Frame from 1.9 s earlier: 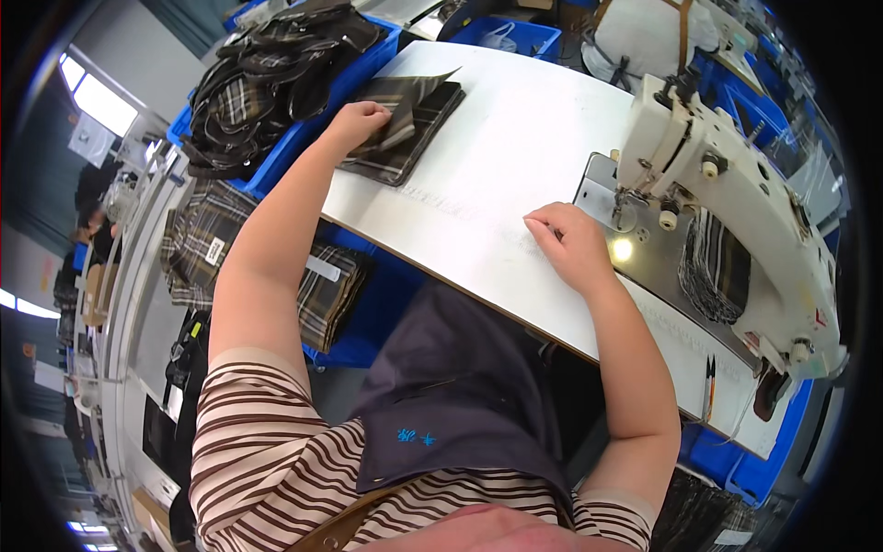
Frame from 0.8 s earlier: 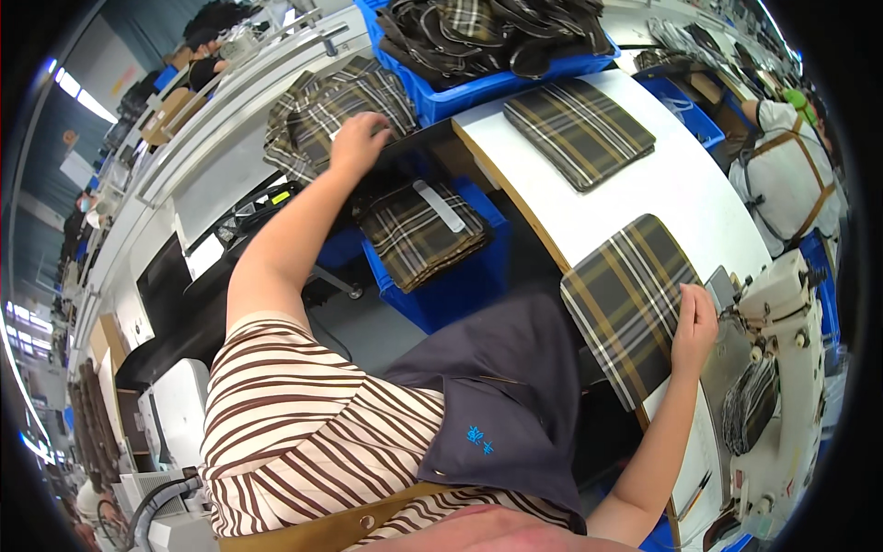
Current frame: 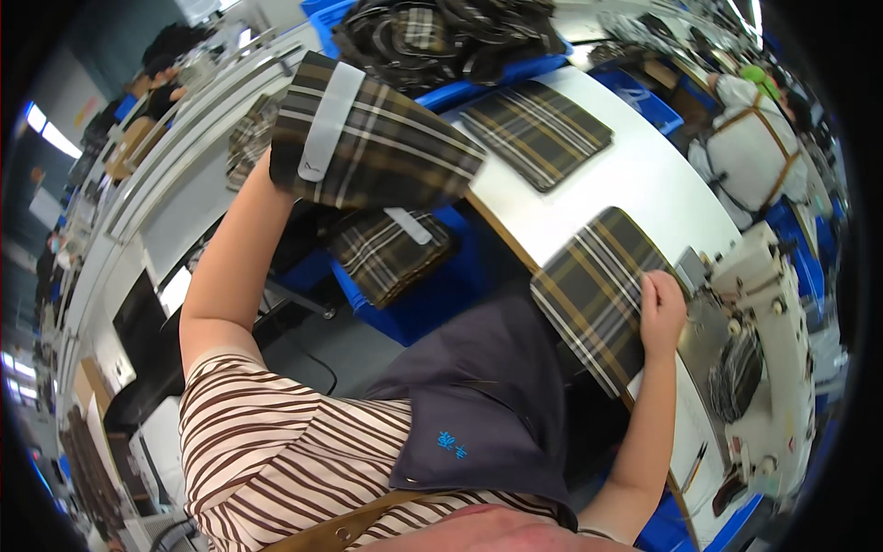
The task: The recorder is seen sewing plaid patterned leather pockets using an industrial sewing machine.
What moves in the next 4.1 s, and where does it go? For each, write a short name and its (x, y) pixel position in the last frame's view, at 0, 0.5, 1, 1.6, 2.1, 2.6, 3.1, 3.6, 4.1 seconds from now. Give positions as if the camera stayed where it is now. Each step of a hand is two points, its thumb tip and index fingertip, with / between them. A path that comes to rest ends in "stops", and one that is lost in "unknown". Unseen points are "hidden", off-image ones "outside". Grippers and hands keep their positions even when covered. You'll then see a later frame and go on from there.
plaid panel: (604, 294) (606, 373) (594, 373) hidden hidden hidden hidden hidden hidden
plaid pocket piece with white strip: (370, 141) (624, 285) (629, 302) (648, 299) stops
left hand: (334, 97)/(358, 94) (587, 199)/(591, 202) (667, 273)/(665, 268) (663, 269)/(658, 265) (662, 271)/(657, 267) (666, 273)/(664, 270) (659, 307)/(673, 303) (665, 307)/(679, 302) (657, 322)/(669, 310)
right hand: (646, 281)/(648, 277) (626, 346)/(631, 328) (610, 351)/(621, 333) (628, 355)/(632, 342) (625, 362)/(631, 346) (627, 364)/(632, 347) (624, 373)/(631, 370) stops

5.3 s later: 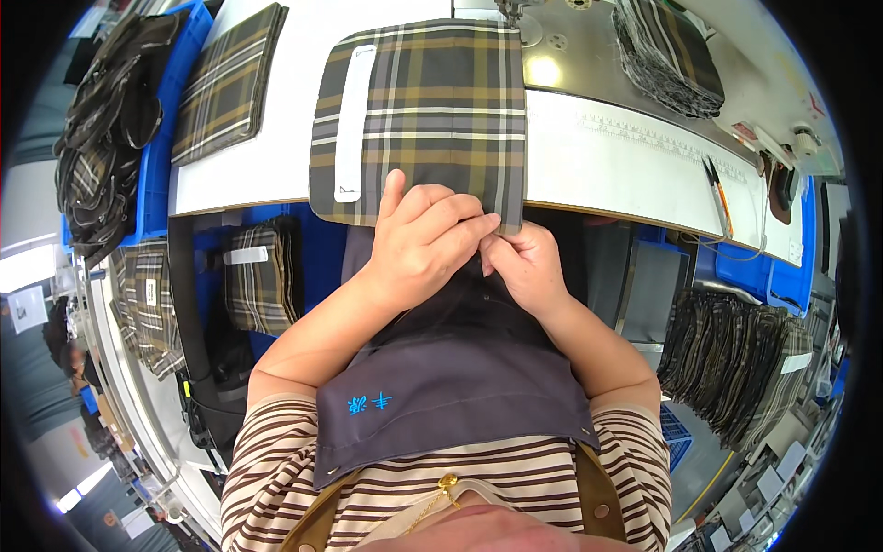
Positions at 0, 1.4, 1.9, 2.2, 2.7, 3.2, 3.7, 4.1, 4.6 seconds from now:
plaid pocket piece with white strip: (421, 124) (415, 104) (411, 69) (409, 48) (409, 27) (413, 4) outside stops
left hand: (469, 232)/(486, 218) (491, 183)/(513, 130) (497, 142)/(517, 90) (499, 117)/(517, 70) (502, 79)/(503, 41) (498, 44)/(491, 12) (492, 18)/outside (491, 15)/outside (491, 12)/outside
right hand: (478, 235)/(476, 253) (518, 226)/(515, 218) (522, 183)/(517, 173) (523, 155)/(523, 149) (531, 115)/(528, 110) (525, 91)/(520, 68) (523, 93)/(522, 55) stops

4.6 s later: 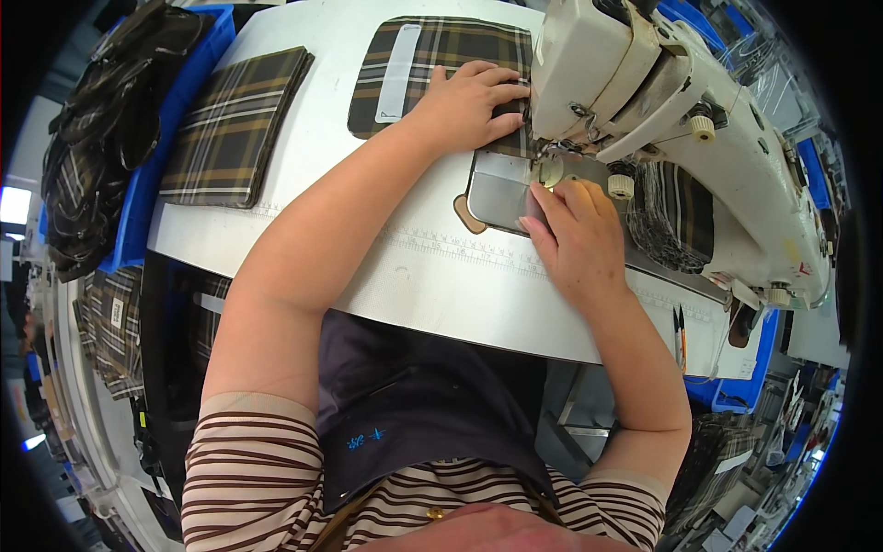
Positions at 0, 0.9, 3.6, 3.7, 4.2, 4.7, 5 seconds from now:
plaid pocket piece with white strip: (443, 79) (302, 256) hidden hidden (205, 359) stops
plaid panel: (235, 130) (235, 130) (351, 160) (365, 180) (417, 222) (436, 206) (439, 202)
plaid pocket piece with white strip: (113, 322) (113, 322) (113, 322) (113, 322) (113, 322) (116, 308) (115, 299)
left hand: (515, 121)/(519, 92) (347, 283)/(347, 274) (387, 186)/(386, 163) (410, 200)/(410, 172) (295, 240)/(281, 206) (134, 308)/(124, 303) (115, 303)/(115, 304)
right hand: (528, 224)/(538, 189) (463, 239)/(453, 194) (437, 191)/(438, 145) (444, 185)/(444, 141) (458, 176)/(453, 148) (481, 165)/(480, 151) (485, 167)/(486, 155)

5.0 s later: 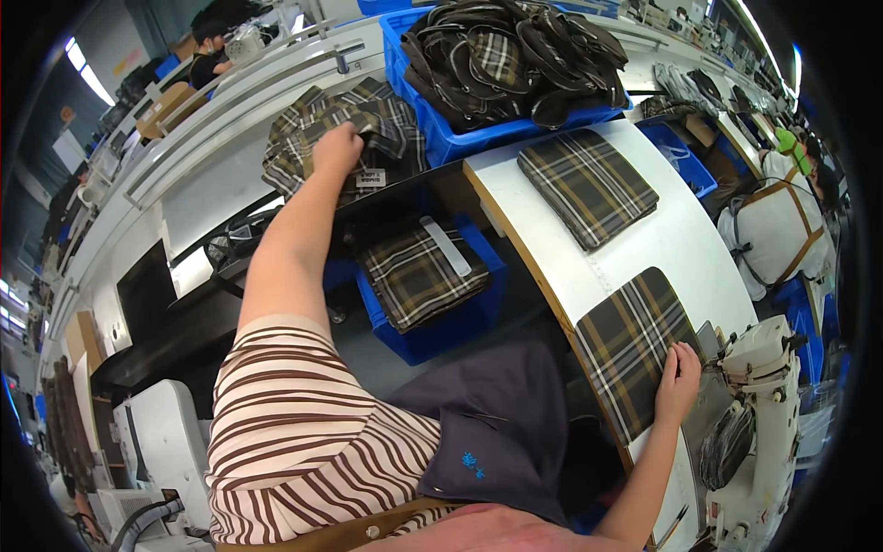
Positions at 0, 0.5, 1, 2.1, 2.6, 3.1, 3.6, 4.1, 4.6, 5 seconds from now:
plaid pocket piece with white strip: (366, 135) (596, 208) (681, 373) (674, 374) (676, 372) (669, 377) (667, 377) (669, 378) (665, 372) (659, 379)
left hand: (355, 136)/(351, 136) (505, 158)/(525, 163) (656, 268)/(661, 252) (682, 346)/(681, 342) (683, 344)/(682, 340) (668, 365)/(678, 366) (673, 373)/(684, 371) (673, 372)/(686, 369) (604, 445)/(643, 415) (587, 428)/(612, 431)
right hand: (674, 353)/(676, 347) (657, 355)/(665, 345) (636, 404)/(652, 391) (631, 414)/(640, 404) (632, 413)/(645, 400) (629, 423)/(638, 415) (626, 430)/(644, 415) (636, 427)/(649, 415) (605, 446)/(616, 441) (571, 442)/(576, 442)

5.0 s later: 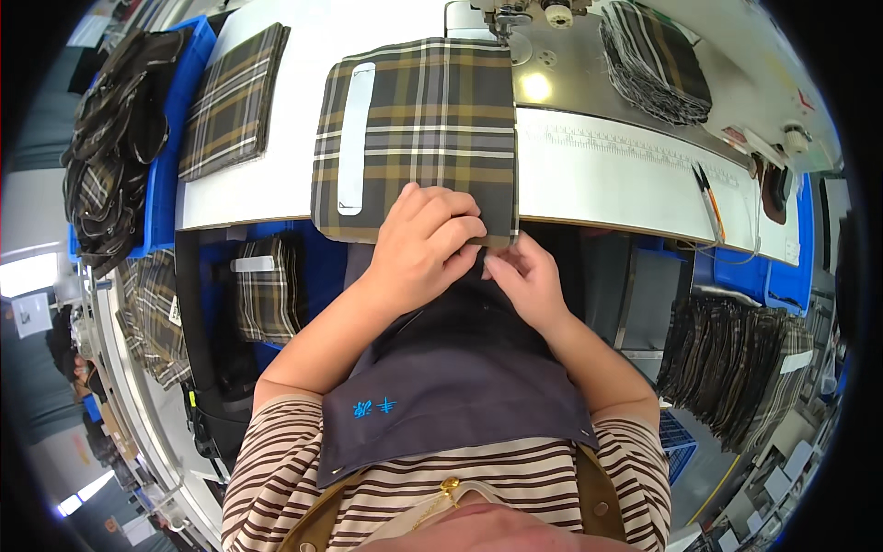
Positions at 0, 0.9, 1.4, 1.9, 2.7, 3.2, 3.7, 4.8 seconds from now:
plaid pocket piece with white strip: (418, 138) (417, 138) (415, 135) (414, 132) (413, 81) (411, 57) (413, 32) (411, 18)
left hand: (465, 244)/(480, 224) (464, 256)/(481, 234) (466, 241)/(475, 232) (486, 208)/(505, 163) (493, 140)/(505, 96) (493, 101)/(496, 64) (489, 62)/(482, 41) (485, 41)/(486, 19)
right hand: (483, 262)/(491, 254) (468, 249)/(464, 261) (510, 243)/(512, 241) (511, 240)/(506, 228) (520, 170)/(516, 161) (525, 133)/(516, 119) (524, 104)/(516, 82) (525, 107)/(517, 74)

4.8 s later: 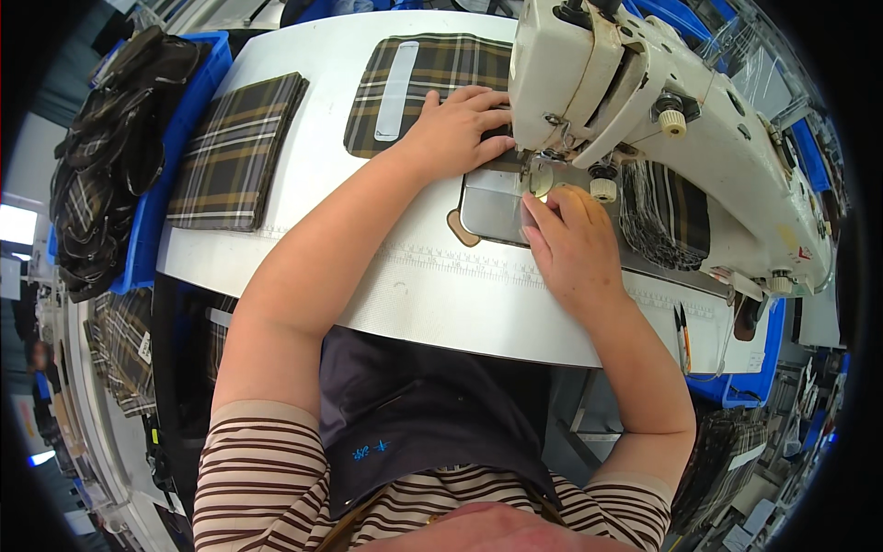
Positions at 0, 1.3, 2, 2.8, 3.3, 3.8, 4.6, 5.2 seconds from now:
plaid pocket piece with white strip: (432, 97) (408, 288) (335, 335) (246, 344) (240, 370) stops
plaid panel: (235, 153) (235, 153) (235, 153) (235, 153) (235, 153) (236, 153) (337, 193) (388, 226)
left hand: (504, 146)/(509, 119) (375, 280)/(355, 277) (282, 320)/(297, 325) (234, 363)/(237, 362) (204, 328)/(195, 327) (256, 168)/(252, 163) (372, 220)/(372, 214) (195, 291)/(195, 284)
right hand: (530, 234)/(531, 199) (465, 332)/(449, 292) (383, 293)/(365, 279) (383, 255)/(369, 243) (387, 262)/(372, 245) (421, 242)/(421, 236) (428, 217)/(427, 206) (447, 206)/(447, 190)

